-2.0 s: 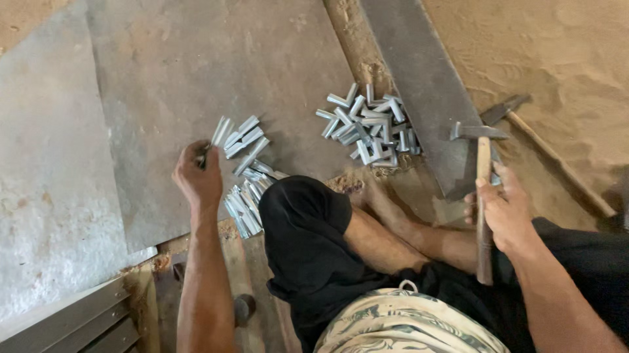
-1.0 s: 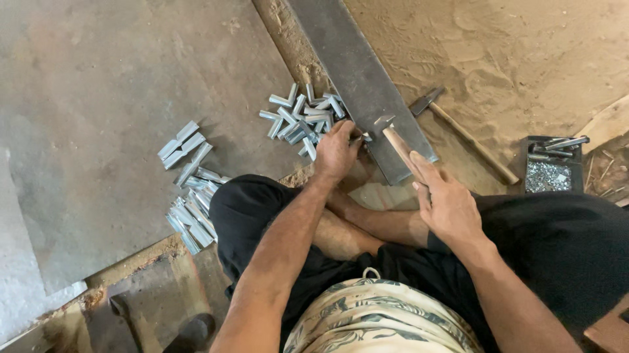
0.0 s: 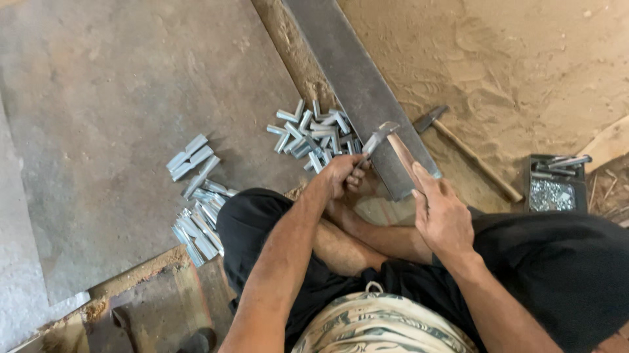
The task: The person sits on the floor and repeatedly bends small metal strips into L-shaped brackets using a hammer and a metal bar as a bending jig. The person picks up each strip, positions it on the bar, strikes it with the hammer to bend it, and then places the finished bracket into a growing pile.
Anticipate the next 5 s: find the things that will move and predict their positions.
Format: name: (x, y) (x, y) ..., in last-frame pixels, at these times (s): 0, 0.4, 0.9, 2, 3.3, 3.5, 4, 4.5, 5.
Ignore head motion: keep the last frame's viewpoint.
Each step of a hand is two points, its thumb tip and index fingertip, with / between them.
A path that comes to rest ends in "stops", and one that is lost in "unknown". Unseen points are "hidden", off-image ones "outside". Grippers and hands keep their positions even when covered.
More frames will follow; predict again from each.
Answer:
wooden-handled hammer: (407, 163) (413, 166) (466, 214) (466, 214) (413, 141) (420, 132) (431, 167) stops
small notched metal strip: (367, 152) (366, 155) (415, 226) (447, 273) (371, 120) (370, 122) (392, 141) (409, 190) (398, 185)
left hand: (368, 153)/(367, 167) (365, 152)/(365, 166) (410, 226)/(420, 214) (422, 285)/(443, 234) (380, 153)/(361, 99) (375, 153)/(360, 98) (377, 149)/(380, 137) (399, 195)/(396, 186) (386, 181)/(388, 193)
right hand: (417, 196)/(418, 166) (422, 192)/(426, 162) (434, 243)/(431, 223) (448, 290)/(461, 246) (419, 155)/(408, 131) (426, 147)/(423, 119) (421, 164)/(426, 138) (409, 201)/(413, 195) (394, 196)/(404, 192)

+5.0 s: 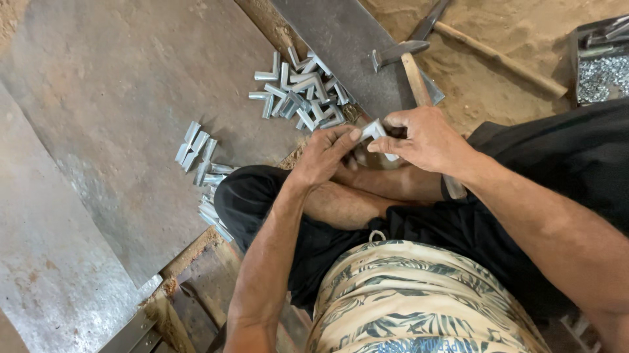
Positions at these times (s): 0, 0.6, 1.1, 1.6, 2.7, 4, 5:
wooden-handled hammer: (421, 94) (400, 63) (427, 102) (409, 92) (363, 96) (372, 89) (413, 144)
small notched metal strip: (376, 132) (352, 82) hidden hidden hidden hidden hidden
small notched metal strip: (187, 142) (187, 142) (187, 142) (182, 139) (343, 83) (342, 75) (389, 171)
left hand: (360, 133)/(369, 143) (338, 82)/(337, 96) (240, 100)/(237, 93) (165, 142)/(166, 141) (328, 93)/(318, 83) (327, 86)/(332, 101) (364, 174)/(369, 160)
right hand: (371, 148)/(386, 138) (405, 92)/(402, 49) (422, 115)/(425, 102) (405, 108)/(410, 87) (388, 122)/(367, 86) (381, 116)/(376, 79) (400, 203)/(423, 175)

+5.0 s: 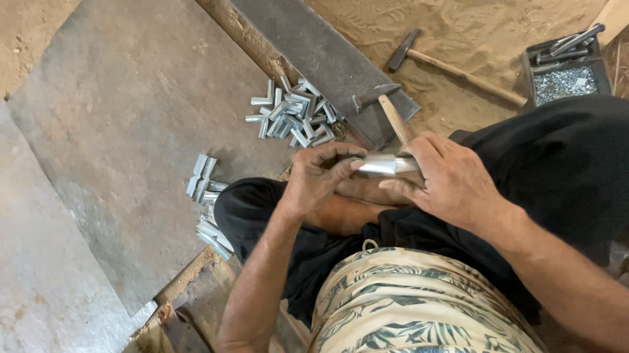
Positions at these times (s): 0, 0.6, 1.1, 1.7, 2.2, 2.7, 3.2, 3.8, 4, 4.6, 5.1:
wooden-handled hammer: (399, 127) (399, 127) (390, 95) (353, 95) (396, 113) (382, 121) (382, 121) (401, 155) (398, 134) (406, 101) (367, 91)
small notched metal strip: (381, 166) (377, 150) (323, 73) (324, 74) (311, 99) (365, 132) (337, 136) hidden hidden hidden hidden
small notched metal strip: hidden hidden hidden hidden hidden hidden hidden (212, 241) (180, 250) (332, 90) (333, 92)
left hand: (358, 164)/(362, 151) (359, 170)/(388, 134) (341, 99)/(297, 59) (346, 103)/(301, 60) (332, 123)/(298, 81) (360, 141)/(361, 132) (329, 146)/(321, 133) (216, 248)/(213, 251) (179, 261)/(174, 260) (320, 99)/(311, 92) (321, 105)/(314, 92)
right hand: (392, 184)/(411, 156) (385, 150)/(373, 134) (393, 118)/(395, 85) (363, 112)/(347, 83) (390, 108)/(391, 86) (368, 143)/(375, 146) (345, 147)/(350, 141) (366, 161)/(388, 140) (397, 167)/(422, 150) (420, 133)/(423, 103) (390, 126)/(378, 91)

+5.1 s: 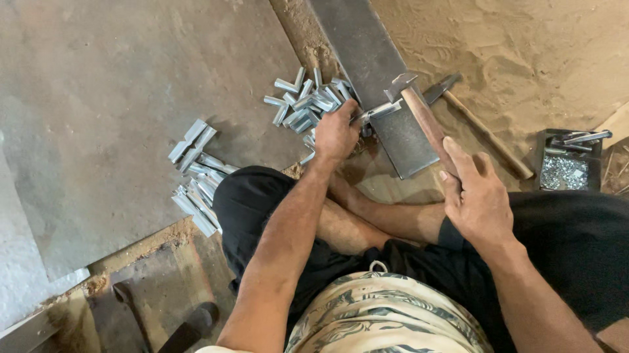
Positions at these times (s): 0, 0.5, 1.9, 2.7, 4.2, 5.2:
wooden-handled hammer: (432, 132) (438, 128) (447, 178) (447, 178) (456, 107) (441, 96)
small notched metal strip: (375, 113) (379, 112) (427, 176) (467, 215) (388, 89) (383, 86)
left hand: (358, 121)/(355, 106) (360, 124)/(358, 111) (406, 176)/(407, 163) (436, 230)/(448, 191) (386, 119)/(370, 64) (382, 120)/(364, 56)
right hand: (443, 175)/(447, 138) (456, 174)/(457, 133) (468, 206)/(493, 164) (488, 245)/(499, 224) (458, 138)/(467, 97) (449, 121)/(447, 85)

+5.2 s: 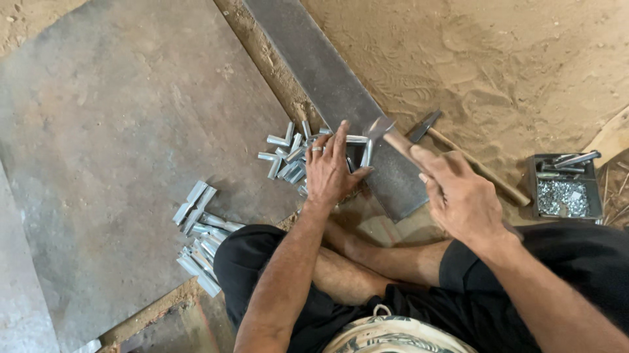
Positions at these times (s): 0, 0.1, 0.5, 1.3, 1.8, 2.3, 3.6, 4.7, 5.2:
wooden-handled hammer: (416, 157) (430, 146) (427, 203) (427, 203) (437, 175) (432, 220) (443, 207) (404, 211) (406, 197)
small notched metal strip: (365, 143) (364, 143) (390, 180) (392, 204) (368, 177) hidden hidden hidden hidden
small notched metal strip: hidden hidden hidden hidden hidden hidden (358, 160) (363, 174) (364, 170)
left hand: (369, 173)/(342, 120) (369, 173)/(339, 122) (382, 195)/(364, 152) (381, 203)/(373, 201) (359, 177)/(356, 179) (320, 176)/(307, 164) (334, 168)/(327, 160) (347, 179)/(347, 171) (352, 179)/(356, 180)
right hand: (428, 179)/(419, 148) (428, 164)/(432, 137) (420, 193)/(429, 165) (393, 218)/(397, 220) (441, 205)/(445, 172) (432, 224)/(432, 202) (442, 212)/(450, 182) (431, 221)/(424, 191) (428, 213)/(424, 184)

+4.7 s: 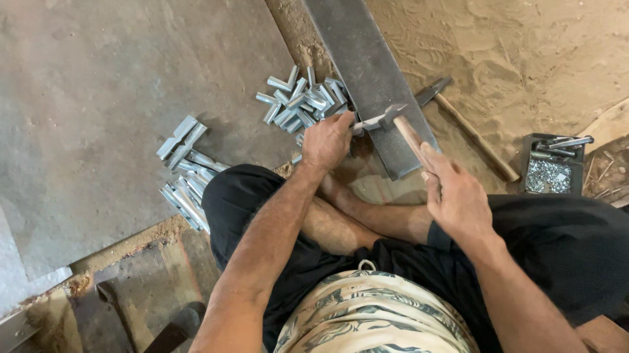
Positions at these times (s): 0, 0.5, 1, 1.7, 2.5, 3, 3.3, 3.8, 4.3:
wooden-handled hammer: (418, 149) (430, 127) (411, 133) (545, 201) (545, 201) (545, 201) (468, 193) (440, 150) (446, 172)
small notched metal strip: (366, 125) (366, 123) (358, 130) (408, 226) (427, 206) (427, 218) (379, 124) (346, 92) (311, 86)
left hand: (349, 128)/(350, 120) (352, 131)/(355, 133) (352, 127)/(356, 137) (396, 226)/(415, 213) (399, 206)/(412, 179) (405, 223)/(424, 178) (399, 171)/(403, 138) (376, 115)/(371, 118) (323, 88)/(319, 73)
right hand: (431, 174)/(430, 142) (431, 163)/(435, 132) (418, 166)/(421, 136) (411, 238)/(417, 232) (448, 224)/(468, 201) (441, 227)/(435, 198) (425, 156)/(424, 143) (403, 154)/(402, 147) (417, 154)/(414, 147)

